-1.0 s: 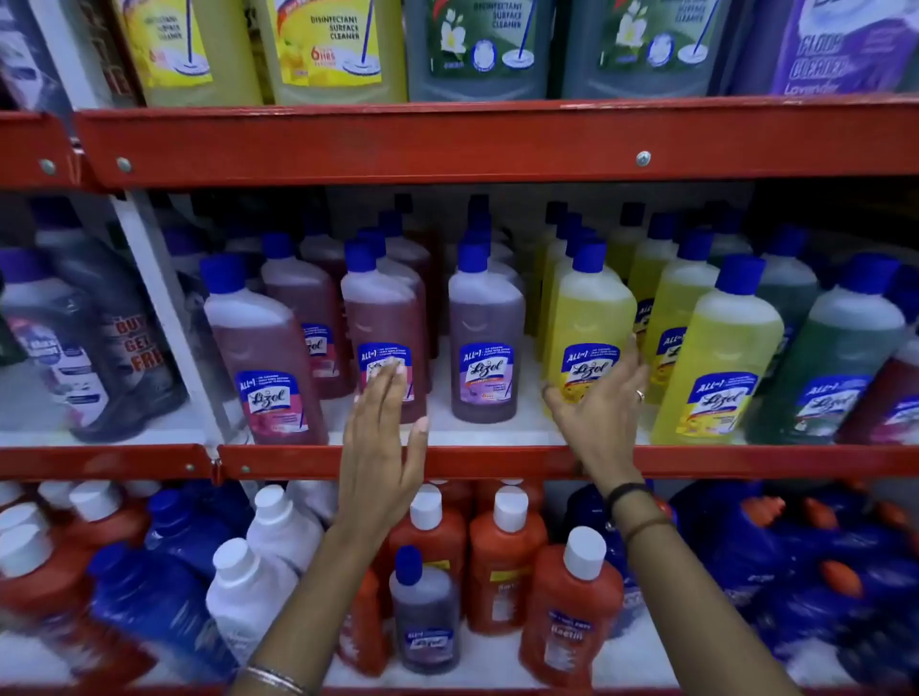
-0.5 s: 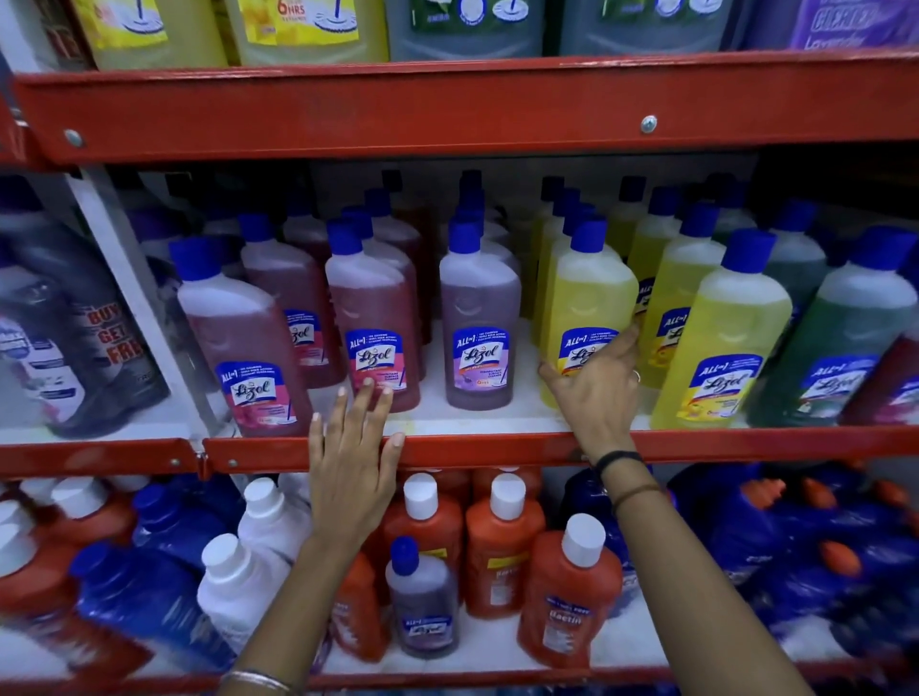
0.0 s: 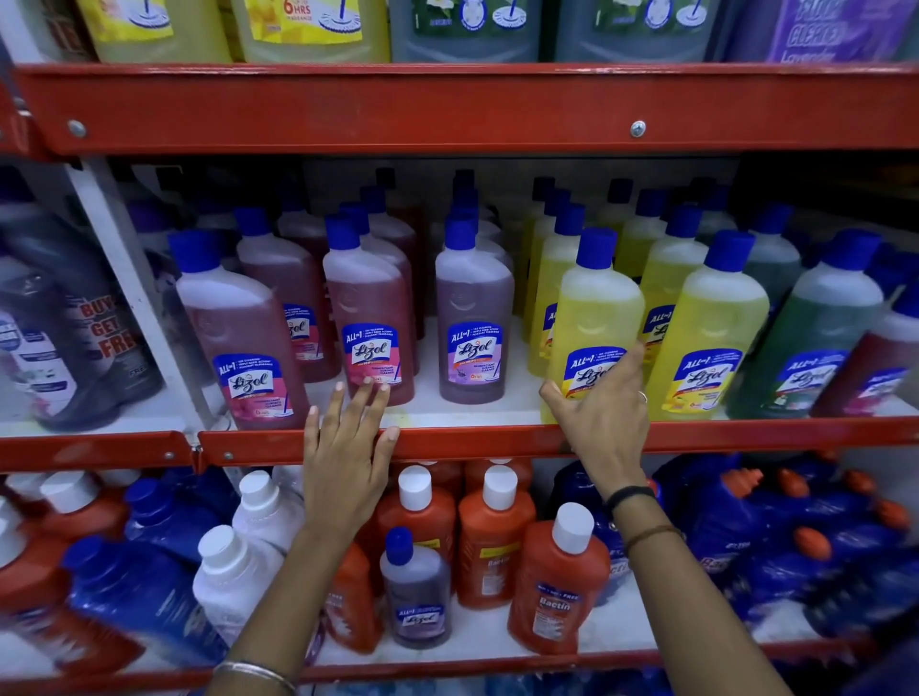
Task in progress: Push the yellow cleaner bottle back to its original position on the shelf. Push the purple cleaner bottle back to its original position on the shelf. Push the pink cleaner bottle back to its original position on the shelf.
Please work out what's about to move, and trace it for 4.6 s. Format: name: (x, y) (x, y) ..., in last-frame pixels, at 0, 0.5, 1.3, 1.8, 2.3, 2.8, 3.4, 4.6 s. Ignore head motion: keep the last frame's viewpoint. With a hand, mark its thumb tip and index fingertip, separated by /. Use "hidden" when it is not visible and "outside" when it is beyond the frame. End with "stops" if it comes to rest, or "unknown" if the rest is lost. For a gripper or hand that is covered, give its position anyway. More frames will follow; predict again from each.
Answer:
purple Lizol cleaner bottle: (472, 316) (472, 316) (477, 323) (484, 331) stops
pink Lizol cleaner bottle: (368, 313) (368, 313) (368, 313) (368, 313) (368, 313) (374, 312) (370, 331) (349, 335)
left hand: (389, 424)/(381, 387) (361, 439)/(349, 393) (357, 441)/(344, 393) (355, 448)/(344, 399) (324, 466)/(303, 411) (326, 469)/(306, 415) (326, 463)/(307, 414) (303, 401)/(317, 351)
right hand: (548, 381)/(642, 340) (521, 411)/(565, 384) (438, 370)/(517, 345) (439, 385)/(523, 363) (339, 379)/(403, 336) (334, 365)/(420, 325) (328, 392)/(419, 351) (366, 402)/(401, 361)

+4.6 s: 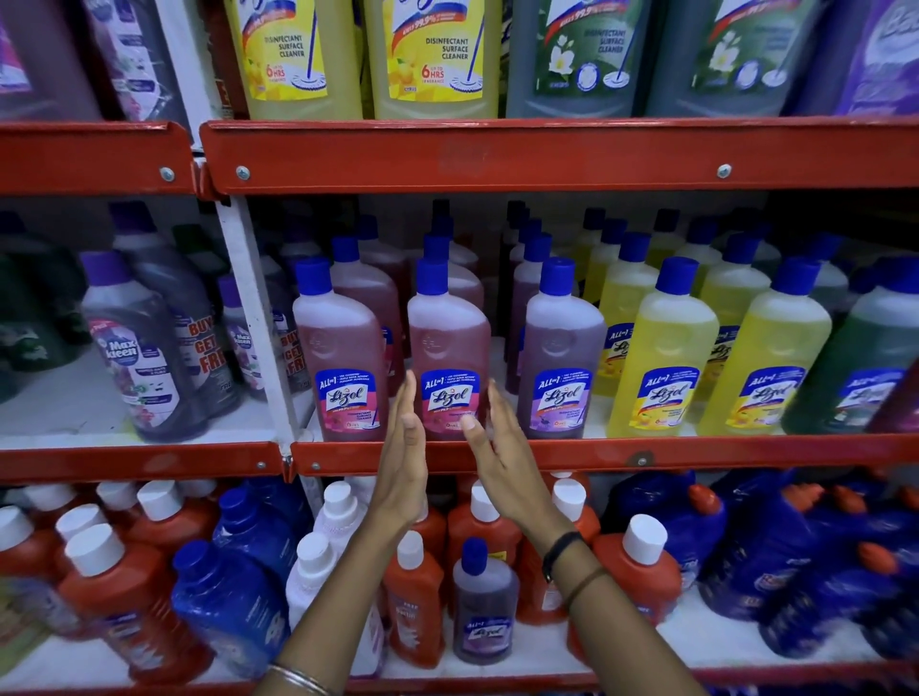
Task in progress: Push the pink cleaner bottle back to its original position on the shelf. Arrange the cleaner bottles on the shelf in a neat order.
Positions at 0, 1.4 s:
left hand: (418, 411)/(415, 366) (578, 418)/(576, 394)
right hand: (461, 414)/(483, 377) (735, 406)/(699, 376)

